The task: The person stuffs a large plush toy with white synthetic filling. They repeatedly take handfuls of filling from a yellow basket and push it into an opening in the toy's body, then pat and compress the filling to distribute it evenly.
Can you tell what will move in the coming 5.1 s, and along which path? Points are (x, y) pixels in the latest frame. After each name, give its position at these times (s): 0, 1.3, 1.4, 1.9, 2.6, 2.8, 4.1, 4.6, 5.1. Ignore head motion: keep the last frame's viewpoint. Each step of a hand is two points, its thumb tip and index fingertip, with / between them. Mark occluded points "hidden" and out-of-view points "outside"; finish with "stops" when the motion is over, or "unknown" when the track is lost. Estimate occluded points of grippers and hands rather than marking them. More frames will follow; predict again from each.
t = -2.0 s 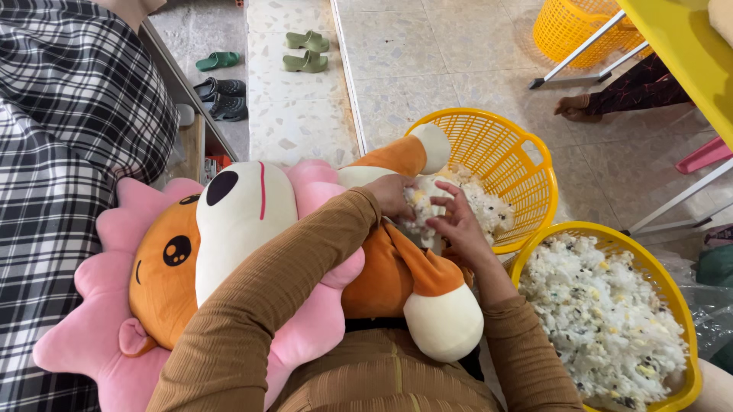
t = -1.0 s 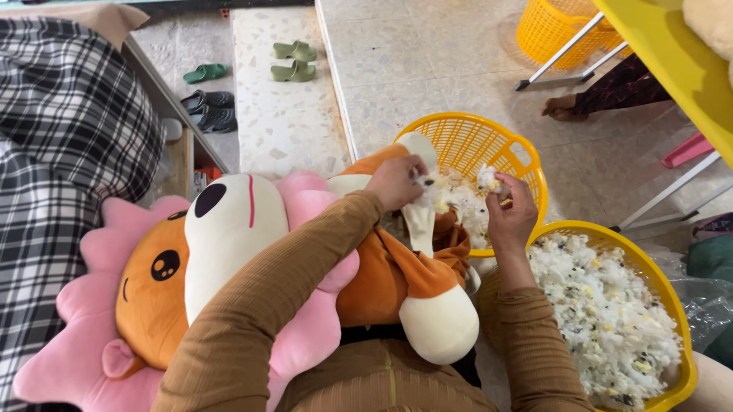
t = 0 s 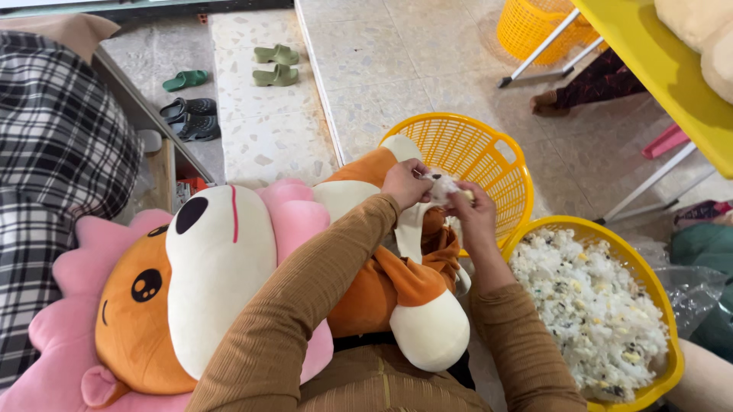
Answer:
plush lion with pink mane: (258, 280) (271, 274) (268, 276) (269, 279) (261, 281) (263, 282) (259, 281) (265, 280) (265, 278)
tuft of white filling: hidden hidden hidden (408, 224) (423, 221) (430, 207) (432, 200) (484, 178) hidden
left hand: (430, 181)/(428, 174) (386, 233)/(384, 200) (391, 220)/(387, 195) (398, 210)/(406, 196) (412, 217)/(418, 180) (424, 231)/(424, 191) (437, 190)/(433, 177) (389, 224)/(385, 211) (390, 216)/(399, 212)
right hand: (451, 193)/(454, 182) (374, 243)/(366, 228) (384, 244)/(375, 242) (405, 242)/(397, 214) (417, 234)/(416, 217) (439, 214)/(435, 203) (439, 209)/(452, 175) (482, 181)/(486, 161) (450, 207)/(460, 170)

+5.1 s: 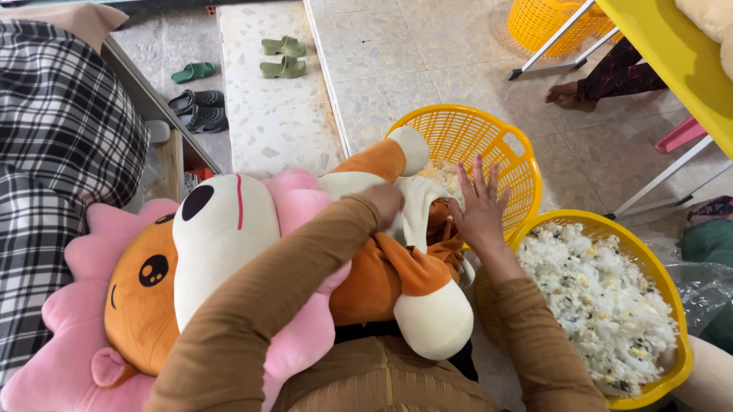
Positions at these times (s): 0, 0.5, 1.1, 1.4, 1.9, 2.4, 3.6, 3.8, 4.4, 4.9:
tuft of white filling: hidden (422, 178) (483, 179) (491, 173) hidden hidden hidden hidden hidden hidden
tuft of white filling: hidden hidden hidden hidden (420, 198) (463, 190) hidden hidden hidden hidden
tuft of white filling: hidden hidden hidden hidden hidden hidden (429, 193) (492, 177) hidden hidden
left hand: (389, 210)/(398, 206) (411, 184)/(408, 169) (397, 189)/(402, 182) (397, 205)/(408, 188) (410, 198)/(410, 180) (402, 181)/(400, 171) (413, 182)/(418, 181) (446, 181)/(448, 160) (423, 186)/(430, 175) (387, 204)/(403, 173)
right hand: (449, 202)/(460, 164) (445, 187)/(446, 179) (481, 179)/(486, 172) (486, 177)/(493, 164) (445, 193)/(459, 156) (447, 187)/(450, 181) (446, 190)/(447, 185) (484, 180)/(489, 171) (458, 206)/(458, 190) (390, 236)/(392, 229)

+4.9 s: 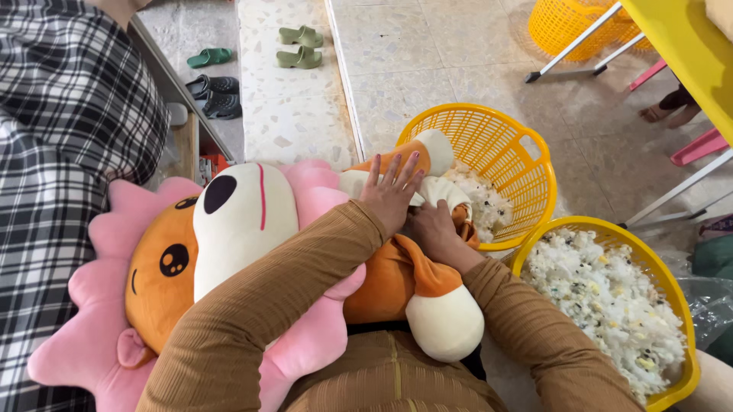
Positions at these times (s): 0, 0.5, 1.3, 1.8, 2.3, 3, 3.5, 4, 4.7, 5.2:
plush lion with pink mane: (279, 261) (277, 264) (277, 261) (280, 262) (285, 258) (277, 284) (310, 275) (303, 239) (271, 277) (327, 245)
left hand: (403, 199)/(420, 169) (402, 205)/(415, 168) (381, 186)/(386, 158) (385, 190)/(391, 161) (387, 183)/(390, 157) (367, 191)/(367, 188) (416, 193)/(402, 188) (403, 172)/(383, 157) (365, 187)/(362, 185) (476, 182)/(475, 183)
right hand: (403, 232)/(406, 224) (447, 203)/(444, 190) (417, 221)/(411, 205) (379, 219)/(374, 205) (387, 215)/(380, 207) (376, 220)/(367, 216) (376, 224)/(369, 218) (374, 225)/(367, 218) (363, 225)/(355, 218) (449, 236)/(447, 219)

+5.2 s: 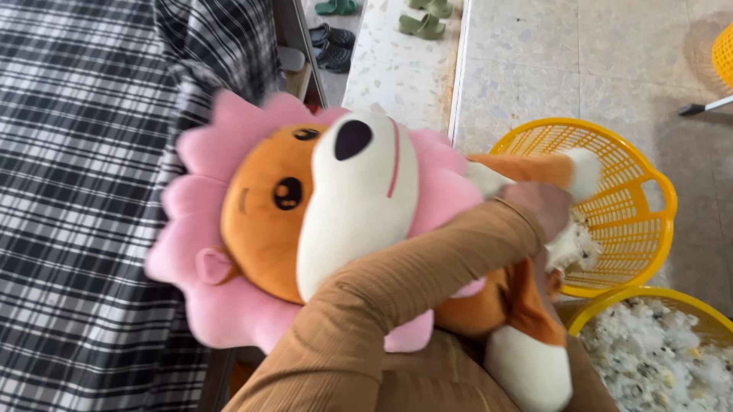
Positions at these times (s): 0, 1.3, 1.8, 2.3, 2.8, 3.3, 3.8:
plush lion with pink mane: (384, 235) (319, 248) (314, 243) (313, 244) (314, 243) (321, 240) (322, 240)
tuft of white filling: hidden (429, 216) (430, 224) (544, 186) hidden hidden hidden
left hand: (555, 210)/(553, 211) (386, 201)/(403, 193) (401, 209)/(395, 196) (398, 209)/(395, 186) (396, 202)/(399, 192) (403, 211)/(401, 213) (410, 207)/(418, 209)
right hand: (506, 258)/(508, 240) (428, 220)/(428, 214) (428, 230)/(428, 216) (535, 188)/(547, 184) (479, 200)/(472, 193) (420, 236)/(423, 218) (440, 221)/(437, 208)

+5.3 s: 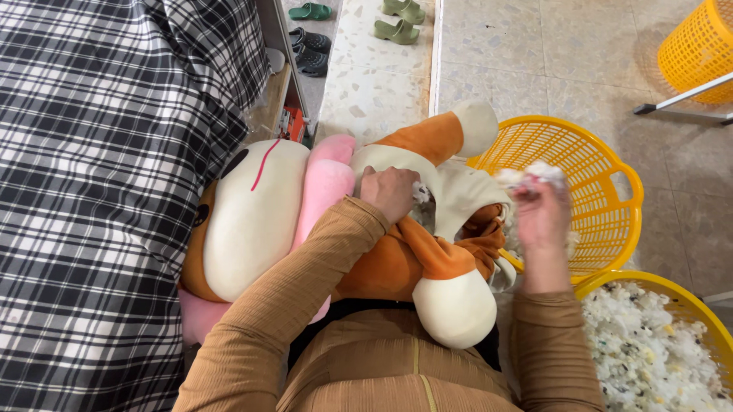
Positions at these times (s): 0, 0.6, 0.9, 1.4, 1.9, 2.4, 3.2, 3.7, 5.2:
plush lion with pink mane: (318, 227) (319, 224) (324, 224) (324, 223) (324, 223) (325, 226) (327, 213) (323, 213) (317, 214)
tuft of white filling: (420, 192) (423, 190) (429, 184) (466, 185) (569, 180) hidden hidden hidden hidden
tuft of white filling: hidden hidden hidden hidden hidden hidden (455, 196) (562, 174) hidden
left hand: (404, 193)/(417, 184) (403, 191)/(420, 184) (416, 189)/(429, 175) (424, 191)/(425, 182) (414, 198)/(419, 178) (410, 184)/(415, 169) (440, 216)/(443, 168) (429, 227)/(434, 175) (423, 218)/(419, 195)
right hand: (534, 185)/(546, 174) (537, 194)/(556, 169) (470, 195)/(478, 160) (472, 191)/(471, 181) (566, 191)/(589, 165) (428, 217)/(422, 199) (458, 196)/(455, 184) (556, 179)/(570, 159) (437, 196)/(442, 186)

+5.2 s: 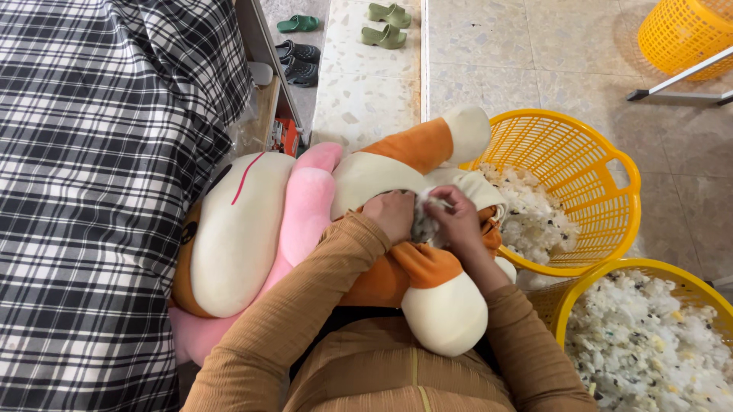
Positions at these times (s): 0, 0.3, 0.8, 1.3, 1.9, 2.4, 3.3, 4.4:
tuft of white filling: (431, 203) (421, 192) (428, 198) (511, 181) hidden hidden hidden hidden
tuft of white filling: hidden hidden hidden hidden hidden (420, 179) (422, 182) (497, 191)
left hand: (412, 230)/(406, 207) (426, 213)/(414, 181) (428, 223)/(420, 196) (415, 213)/(421, 206) (418, 213)/(438, 181) (425, 192)/(417, 169) (414, 190)/(418, 172) (454, 207)/(436, 173)
right hand: (424, 206)/(429, 196) (430, 200)/(434, 188) (440, 194)/(440, 187) (523, 184)/(525, 177) (483, 207)/(506, 173) (420, 202)/(429, 169) (532, 194)/(554, 173) (506, 205)/(510, 189)

